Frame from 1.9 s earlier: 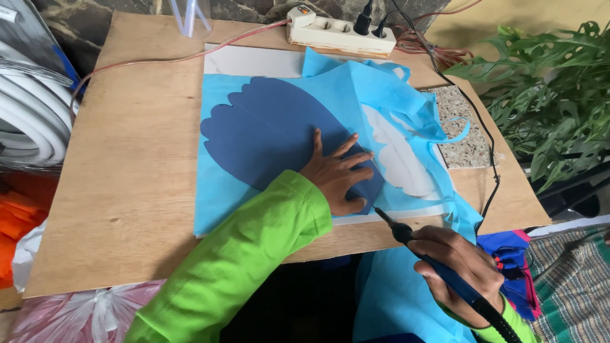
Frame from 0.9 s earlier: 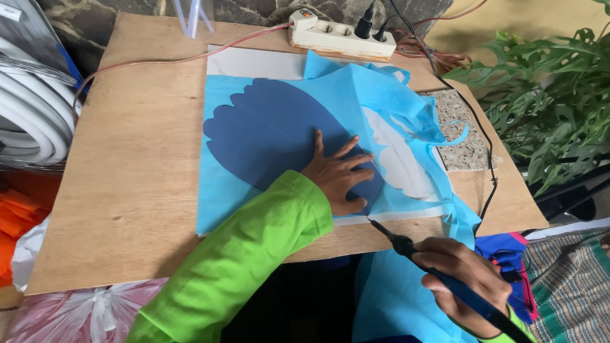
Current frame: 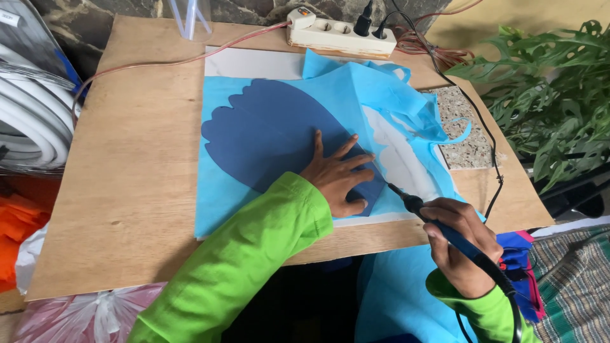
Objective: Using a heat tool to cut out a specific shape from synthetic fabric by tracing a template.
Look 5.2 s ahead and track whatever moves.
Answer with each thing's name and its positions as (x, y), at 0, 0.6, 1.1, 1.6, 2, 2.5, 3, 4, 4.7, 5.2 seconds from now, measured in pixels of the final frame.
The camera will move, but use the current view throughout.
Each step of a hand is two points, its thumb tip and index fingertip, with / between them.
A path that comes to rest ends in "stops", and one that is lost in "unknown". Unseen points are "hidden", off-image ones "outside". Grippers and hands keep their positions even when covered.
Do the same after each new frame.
blue and black soldering iron: (446, 231) (448, 236) (446, 231) (441, 245) (439, 259) (439, 273) (510, 230) (449, 190) (473, 177) (450, 87)
dark blue scalloped template: (284, 140) (284, 140) (284, 140) (283, 140) (284, 140) (284, 140) (285, 140) (294, 140) (291, 145) (303, 148)
left hand: (363, 204)/(367, 182) (363, 205)/(371, 183) (364, 205)/(375, 185) (364, 205)/(374, 185) (364, 205)/(375, 186) (363, 204)/(374, 185) (365, 205)/(375, 186) (366, 206)/(372, 176) (350, 183)/(348, 160) (347, 176)/(337, 128)
right hand: (428, 227)/(425, 214) (429, 236)/(426, 219) (428, 230)/(425, 215) (419, 243)/(419, 226) (418, 260)/(413, 240) (418, 274)/(411, 253) (496, 248)/(492, 229) (429, 213)/(435, 201) (462, 186)/(454, 171) (426, 89)/(428, 72)

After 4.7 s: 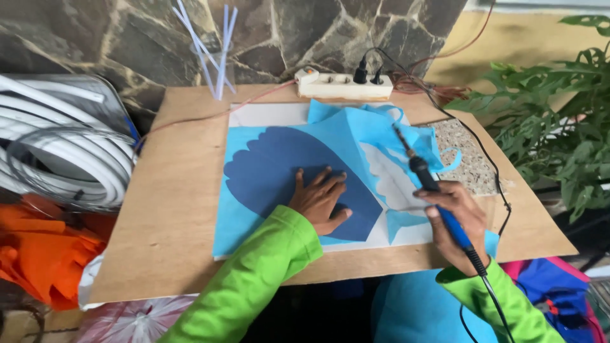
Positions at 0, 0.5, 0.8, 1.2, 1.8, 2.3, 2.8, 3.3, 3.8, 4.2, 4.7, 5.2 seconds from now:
blue and black soldering iron: (437, 198) (415, 124) (370, 123) (365, 124) (363, 125) (366, 130) (373, 132) (376, 135) (365, 133) (363, 133) (372, 137) (381, 140)
dark blue scalloped template: (294, 179) (303, 182) stops
left hand: (345, 211)/(345, 191) (341, 204)/(334, 164) (341, 200)/(331, 157) (343, 198)/(328, 155) (342, 198)/(327, 154) (341, 198)/(327, 154) (342, 199)/(332, 157) (342, 199)/(334, 160) stops
right hand: (428, 206)/(421, 194) (394, 127)/(396, 113) (353, 125)/(355, 117) (351, 123)/(351, 119) (350, 124)/(350, 122) (348, 127)/(349, 127) (354, 130)/(356, 132) (359, 134)/(359, 134) (347, 131)/(350, 128) (344, 131)/(348, 130) (355, 135)/(360, 136) (363, 135)/(369, 139)

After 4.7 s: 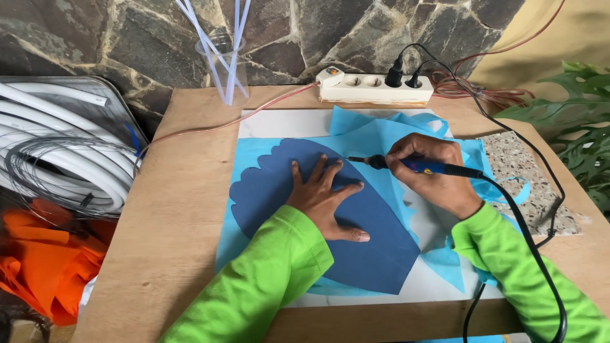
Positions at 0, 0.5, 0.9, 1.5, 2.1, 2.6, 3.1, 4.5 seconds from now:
blue and black soldering iron: (412, 165) (424, 171) (431, 177) (441, 186) (451, 192) (431, 177) (419, 175) (447, 201)
right hand: (388, 161)/(395, 162) (399, 163)/(408, 169) (407, 171)/(414, 178) (417, 183)/(420, 190) (425, 190)/(433, 200) (402, 167)/(408, 172) (394, 166)/(396, 170) (420, 195)/(421, 202)

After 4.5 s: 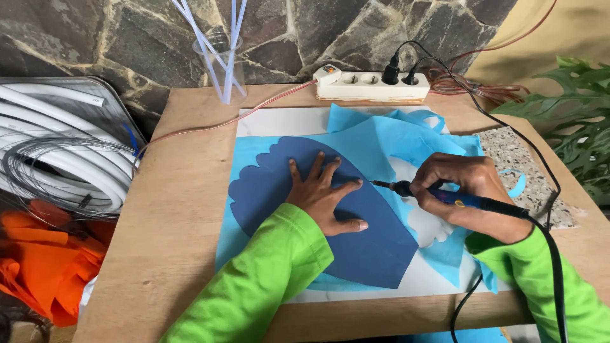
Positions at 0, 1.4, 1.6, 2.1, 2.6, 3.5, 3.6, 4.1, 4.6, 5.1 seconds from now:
blue and black soldering iron: (443, 196) (504, 183) (470, 166) (384, 157) (387, 145) (381, 119) (382, 119) (440, 154) (428, 126) (376, 134)
dark blue scalloped template: (321, 210) (320, 210) (321, 210) (321, 210) (320, 210) (320, 211) (319, 212) (320, 217) (322, 224) (323, 224)
light blue fabric sheet: (373, 159) (373, 159) (373, 159) (367, 147) (367, 138) (365, 134) (364, 135) (386, 169) (382, 165) (372, 176)
left hand: (365, 228)/(361, 185) (364, 229)/(360, 186) (364, 229)/(360, 186) (362, 231)/(360, 187) (361, 230)/(359, 186) (362, 230)/(358, 187) (363, 231)/(358, 187) (363, 237)/(360, 189) (349, 217)/(343, 180) (349, 218)/(344, 181)
right hand: (416, 191)/(418, 197) (476, 205)/(483, 170) (455, 185)/(440, 171) (372, 188)/(378, 171) (376, 175)/(381, 156) (369, 166)/(374, 132) (369, 166)/(375, 133) (439, 180)/(424, 142) (412, 132)/(415, 117) (363, 135)/(361, 128)

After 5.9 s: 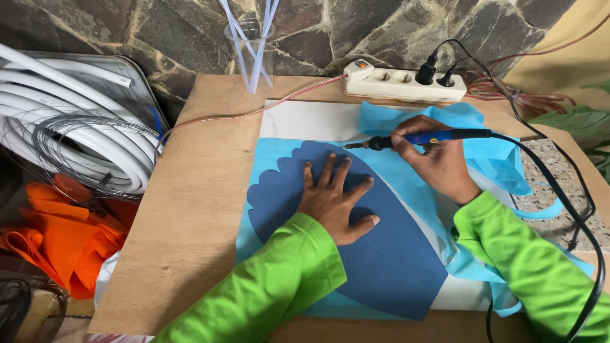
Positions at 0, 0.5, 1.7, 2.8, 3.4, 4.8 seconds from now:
blue and black soldering iron: (414, 139) (424, 149) (454, 174) (414, 151) (399, 145) (375, 134)
left hand: (373, 221)/(370, 181) (372, 221)/(369, 182) (374, 221)/(370, 182) (372, 222)/(363, 179) (370, 223)/(351, 173) (371, 224)/(351, 173)
right hand: (393, 140)/(396, 135) (402, 147)/(401, 147) (429, 171)/(428, 173) (390, 150)/(391, 149) (377, 145)/(377, 144) (355, 134)/(356, 133)

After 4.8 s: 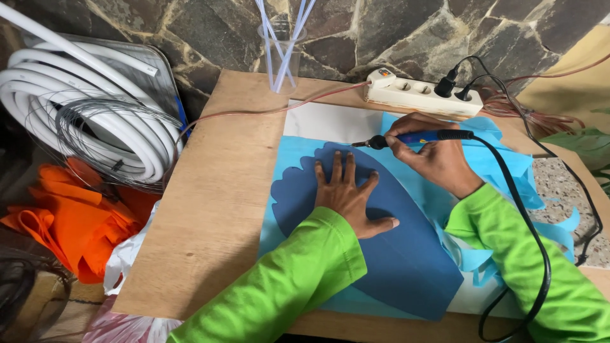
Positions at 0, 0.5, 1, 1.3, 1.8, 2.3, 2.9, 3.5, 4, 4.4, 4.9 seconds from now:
blue and black soldering iron: (408, 138) (401, 136) (394, 133) (410, 131) (409, 155) (391, 124) (366, 135) (365, 128) (401, 117) (389, 119) (385, 122)
light blue fabric sheet: (417, 185) (417, 185) (417, 185) (417, 185) (457, 163) (448, 136) (435, 142) stops
left hand: (396, 225)/(375, 175) (396, 224)/(375, 175) (394, 224)/(375, 176) (394, 224)/(375, 176) (392, 221)/(376, 176) (387, 217)/(375, 175) (387, 219)/(376, 176) (388, 219)/(370, 171) (389, 219)/(355, 166) (382, 209)/(355, 166) (382, 210)/(355, 166)
right hand: (388, 137)/(389, 136) (382, 134)/(383, 134) (375, 133)/(377, 133) (386, 131)/(386, 126) (399, 166)/(397, 156) (383, 141)/(384, 129) (358, 151)/(356, 140) (358, 137)/(353, 123) (390, 111)/(380, 114) (379, 116)/(370, 123) (374, 119)/(365, 125)

